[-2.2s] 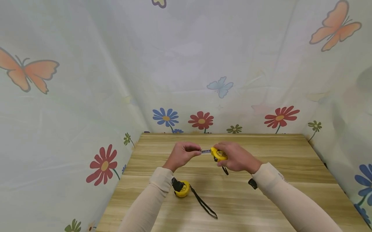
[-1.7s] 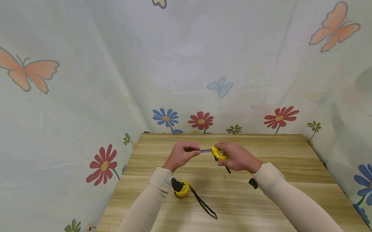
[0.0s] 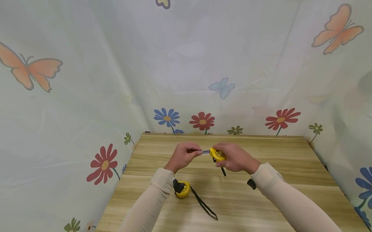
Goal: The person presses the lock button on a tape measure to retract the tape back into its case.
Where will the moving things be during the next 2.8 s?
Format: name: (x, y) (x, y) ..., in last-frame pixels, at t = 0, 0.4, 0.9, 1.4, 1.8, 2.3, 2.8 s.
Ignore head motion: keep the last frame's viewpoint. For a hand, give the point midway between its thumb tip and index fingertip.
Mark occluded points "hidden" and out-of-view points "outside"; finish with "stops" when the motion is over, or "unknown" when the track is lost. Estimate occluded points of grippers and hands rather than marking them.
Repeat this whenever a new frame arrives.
left hand: (199, 151) (199, 151) (200, 151) (200, 152) (201, 151) (209, 153) (211, 158)

